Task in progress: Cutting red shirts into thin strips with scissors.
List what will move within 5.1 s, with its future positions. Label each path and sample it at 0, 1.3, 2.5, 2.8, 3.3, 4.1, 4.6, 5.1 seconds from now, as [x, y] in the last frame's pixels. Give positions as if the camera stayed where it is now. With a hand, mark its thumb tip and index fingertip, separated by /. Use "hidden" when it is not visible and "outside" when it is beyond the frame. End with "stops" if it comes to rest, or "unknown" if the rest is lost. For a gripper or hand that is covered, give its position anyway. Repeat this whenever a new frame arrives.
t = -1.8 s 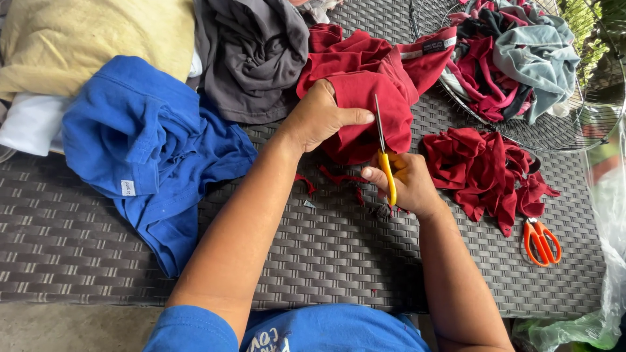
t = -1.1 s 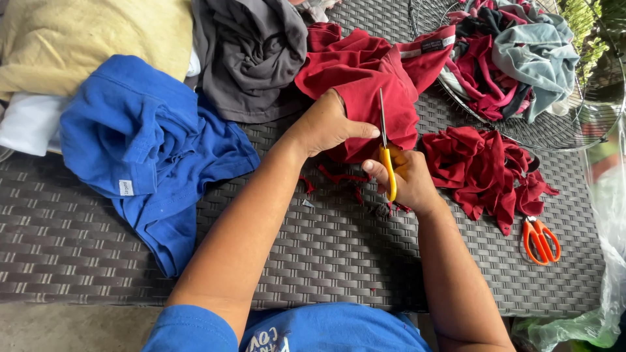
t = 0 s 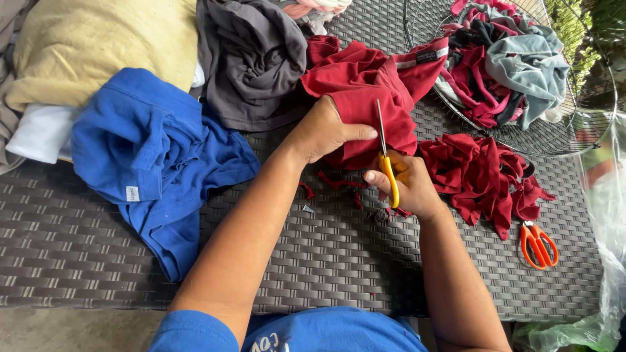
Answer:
yellow-handled scissors: [385, 156] [387, 151] [392, 151] [392, 150] [392, 152] [391, 143] stops
left hand: [379, 137]/[378, 106] [381, 121]/[377, 93] [383, 131]/[379, 97] [381, 132]/[378, 102] [373, 106]/[365, 87] [375, 120]/[370, 95] [378, 125]/[374, 96] [380, 112]/[375, 94]
right hand: [366, 176]/[377, 180] [370, 170]/[381, 173] [377, 169]/[388, 175] [374, 172]/[384, 173] [376, 172]/[385, 176] [374, 168]/[384, 166] [377, 166]/[389, 172] [378, 167]/[392, 173]

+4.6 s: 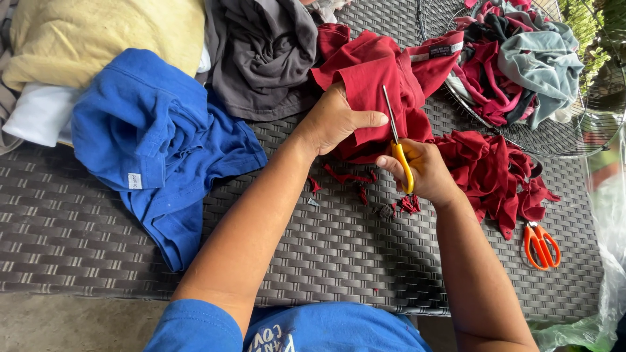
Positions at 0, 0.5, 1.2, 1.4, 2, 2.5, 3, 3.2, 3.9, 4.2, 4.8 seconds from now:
left hand: [386, 120]/[383, 90] [388, 107]/[384, 88] [385, 123]/[384, 92] [384, 107]/[378, 83] [398, 129]/[393, 94] [394, 130]/[390, 93] [398, 132]/[394, 98] [401, 123]/[393, 91] [393, 112]/[384, 86] [392, 123]/[386, 93] [393, 123]/[387, 80]

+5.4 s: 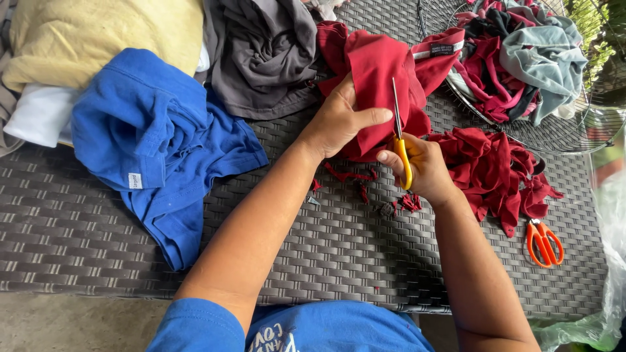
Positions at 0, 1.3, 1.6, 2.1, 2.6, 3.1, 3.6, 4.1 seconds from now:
left hand: [385, 118]/[389, 80] [392, 116]/[388, 84] [389, 118]/[386, 86] [396, 131]/[396, 96] [392, 115]/[389, 91] [391, 117]/[387, 90] [394, 129]/[392, 101] [394, 115]/[388, 91]

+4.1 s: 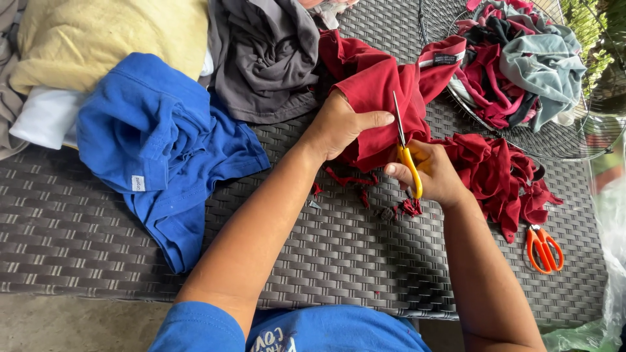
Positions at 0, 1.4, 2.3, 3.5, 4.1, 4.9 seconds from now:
right hand: [386, 171]/[400, 171] [396, 162]/[412, 166] [394, 167]/[400, 164] [390, 170]/[399, 169] [390, 172]/[394, 170] [387, 170]/[394, 174]

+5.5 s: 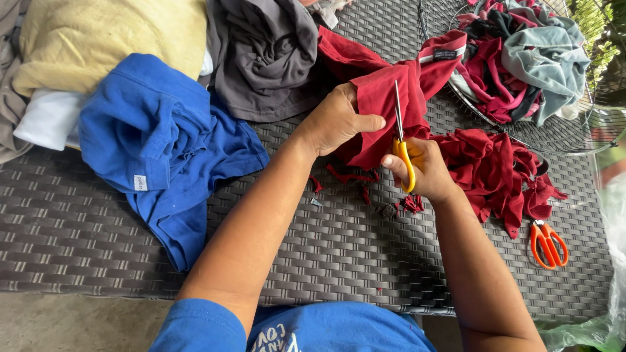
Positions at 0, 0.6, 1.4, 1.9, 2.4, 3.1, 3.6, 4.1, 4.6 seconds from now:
yellow-handled scissors: [401, 140] [392, 145] [392, 137] [392, 138] [395, 135] [414, 140] [421, 126] [425, 128] [411, 128]
left hand: [387, 123]/[393, 97] [377, 99]/[373, 78] [388, 113]/[388, 87] [382, 116]/[379, 90] [388, 112]/[385, 85] [373, 138]/[385, 107] [366, 139]/[391, 96] [365, 140]/[392, 91] [373, 142]/[394, 97]
right hand: [383, 160]/[394, 166] [378, 166]/[388, 171] [377, 158]/[390, 160] [376, 159]/[388, 169] [378, 152]/[387, 164] [414, 173]/[420, 163] [433, 164]/[423, 128] [440, 163]/[430, 139] [420, 166]/[405, 136]

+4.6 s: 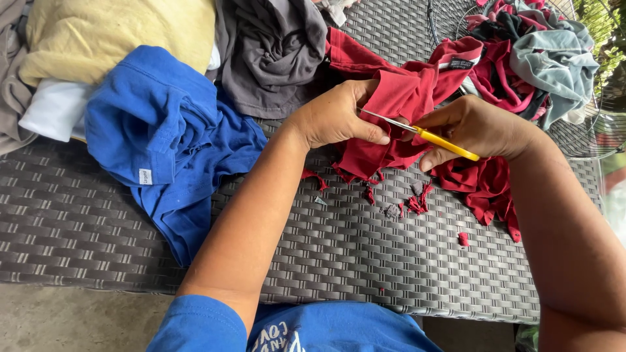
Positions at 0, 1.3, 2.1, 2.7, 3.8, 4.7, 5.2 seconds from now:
yellow-handled scissors: [419, 131] [428, 108] [431, 110] [437, 111] [425, 106] [413, 112] [417, 110]
left hand: [381, 144]/[403, 99] [384, 110]/[381, 40] [394, 92]/[399, 80] [391, 91]/[399, 82] [384, 94]/[399, 79] [390, 106]/[394, 93] [391, 113]/[393, 99]
right hand: [427, 169]/[412, 139] [434, 153]/[429, 122] [434, 153]/[432, 133] [437, 151]/[433, 130] [425, 150]/[413, 129] [424, 158]/[406, 135] [428, 155]/[407, 133]

